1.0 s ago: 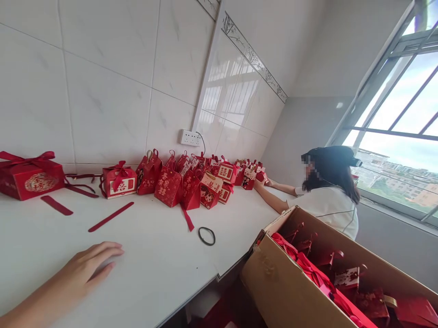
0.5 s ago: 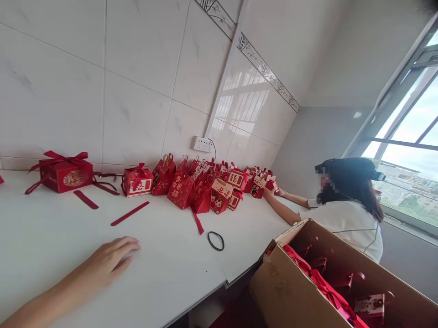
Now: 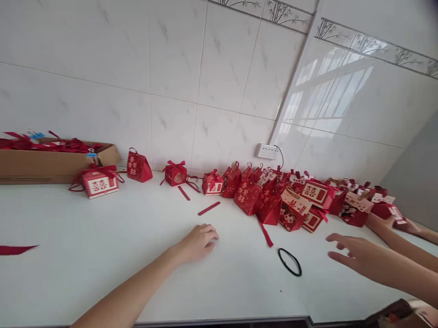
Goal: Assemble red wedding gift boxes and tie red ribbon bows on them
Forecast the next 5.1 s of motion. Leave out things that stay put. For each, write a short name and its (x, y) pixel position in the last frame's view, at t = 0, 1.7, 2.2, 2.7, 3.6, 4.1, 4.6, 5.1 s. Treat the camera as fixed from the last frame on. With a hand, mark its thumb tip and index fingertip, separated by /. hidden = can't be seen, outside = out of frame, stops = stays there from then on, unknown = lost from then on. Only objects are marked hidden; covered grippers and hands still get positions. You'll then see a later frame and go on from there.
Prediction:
red wedding gift box with ribbon and cord handles: (101, 181) (101, 179) (113, 177) (173, 187) (224, 196) (217, 205) (219, 204) (221, 202)
left hand: (212, 244)/(219, 243) (119, 181)/(77, 182) (125, 175)/(92, 168) (168, 195)/(155, 193) (206, 206)/(204, 198) (205, 201)/(195, 193) (204, 202)/(199, 208) (209, 210)/(201, 218)

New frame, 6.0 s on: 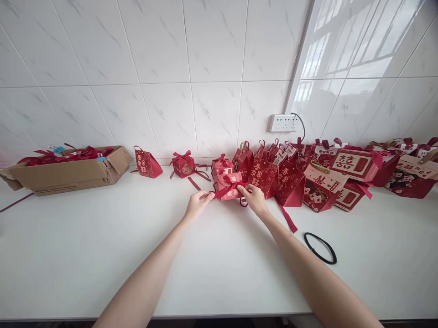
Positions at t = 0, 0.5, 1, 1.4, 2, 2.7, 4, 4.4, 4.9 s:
red wedding gift box with ribbon and cord handles: (228, 188) (225, 185) (224, 185) (224, 185) (223, 185) (224, 185) (231, 214) (235, 216) (236, 218)
left hand: (214, 194)/(213, 197) (209, 188)/(208, 194) (210, 190)/(208, 194) (210, 190)/(207, 193) (208, 189)/(205, 193) (206, 190)/(205, 193) (175, 178)/(177, 180) (160, 178)/(164, 183) (232, 204)/(236, 197)
right hand: (238, 185)/(245, 195) (235, 187)/(239, 195) (237, 188)/(236, 194) (238, 186)/(239, 195) (237, 187)/(239, 194) (238, 187)/(239, 195) (268, 169)/(273, 177) (283, 167)/(281, 173) (242, 196)/(249, 200)

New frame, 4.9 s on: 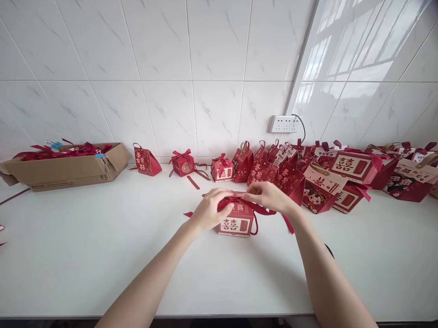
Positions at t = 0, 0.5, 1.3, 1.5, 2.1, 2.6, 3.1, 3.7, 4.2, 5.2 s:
red wedding gift box with ribbon and cord handles: (235, 218) (241, 225) (241, 229) (241, 228) (240, 229) (240, 229) (241, 228) (240, 230) (240, 227) (237, 226)
left hand: (232, 204)/(235, 197) (233, 207)/(239, 204) (235, 210)/(238, 212) (236, 206)/(235, 212) (232, 209)/(230, 212) (235, 208)/(234, 211) (231, 201)/(232, 206) (223, 197)/(221, 199) (230, 181)/(230, 180) (219, 139)/(221, 145)
right hand: (242, 196)/(248, 200) (246, 192)/(246, 195) (243, 205)/(241, 210) (243, 205)/(243, 210) (247, 211)/(245, 212) (242, 211)/(241, 213) (247, 214)/(247, 213) (246, 217)/(245, 215) (246, 218)/(247, 215) (240, 198)/(245, 204)

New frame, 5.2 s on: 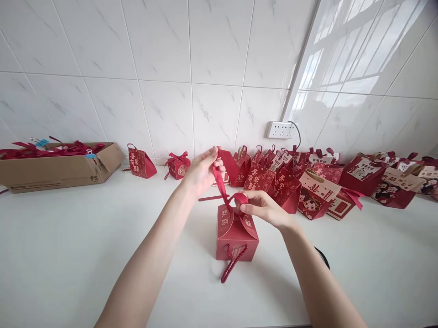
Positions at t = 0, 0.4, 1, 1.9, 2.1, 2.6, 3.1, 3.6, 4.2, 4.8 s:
left hand: (220, 145)/(221, 151) (223, 153)/(224, 147) (218, 144)/(218, 159) (241, 164)/(243, 150) (239, 158)/(246, 147) (247, 164)/(251, 155) (256, 170)/(251, 167) (251, 164)/(248, 157) (243, 161)/(243, 168) (246, 163)/(245, 168)
right hand: (239, 206)/(244, 212) (257, 192)/(259, 193) (236, 162)/(237, 165) (256, 153)/(254, 161) (262, 149)/(261, 155) (249, 156)/(256, 159) (242, 158)/(250, 161) (256, 149)/(262, 136) (243, 170)/(239, 169) (248, 164)/(243, 178)

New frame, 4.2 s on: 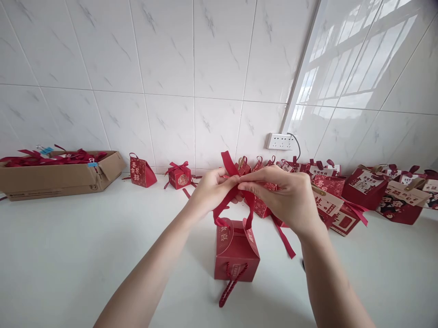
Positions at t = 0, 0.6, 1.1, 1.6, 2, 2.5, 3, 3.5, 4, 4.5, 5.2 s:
left hand: (243, 175)/(244, 182) (246, 177)/(245, 181) (245, 176)/(251, 180) (241, 177)/(251, 183) (242, 179)/(251, 181) (224, 190)/(229, 192) (210, 215)/(209, 225) (198, 240)/(194, 248) (212, 213)/(212, 222) (219, 234)/(207, 243) (218, 246)/(204, 248)
right hand: (243, 184)/(238, 183) (247, 179)/(242, 192) (249, 188)/(250, 187) (255, 192)/(262, 194) (254, 195)/(267, 196) (265, 185)/(296, 195) (271, 222)/(302, 220) (281, 254)/(293, 252) (266, 219)/(263, 227) (258, 238)/(263, 247) (260, 244)/(271, 248)

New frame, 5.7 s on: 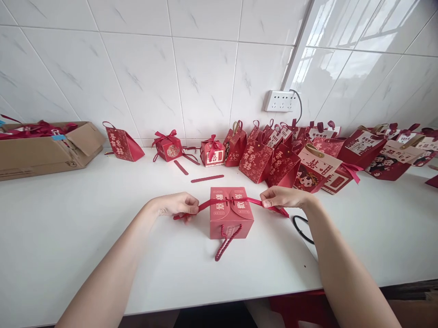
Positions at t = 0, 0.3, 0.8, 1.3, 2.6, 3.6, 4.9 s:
left hand: (206, 214)/(191, 214) (201, 222)/(200, 223) (215, 209)/(206, 216) (211, 209)/(205, 220) (209, 214)/(211, 203) (238, 182)/(234, 187) (230, 194)/(234, 197)
right hand: (258, 207)/(269, 209) (259, 216)/(263, 215) (245, 202)/(257, 210) (251, 204)/(259, 210) (230, 194)/(229, 199) (232, 195)/(231, 202) (235, 192)/(235, 193)

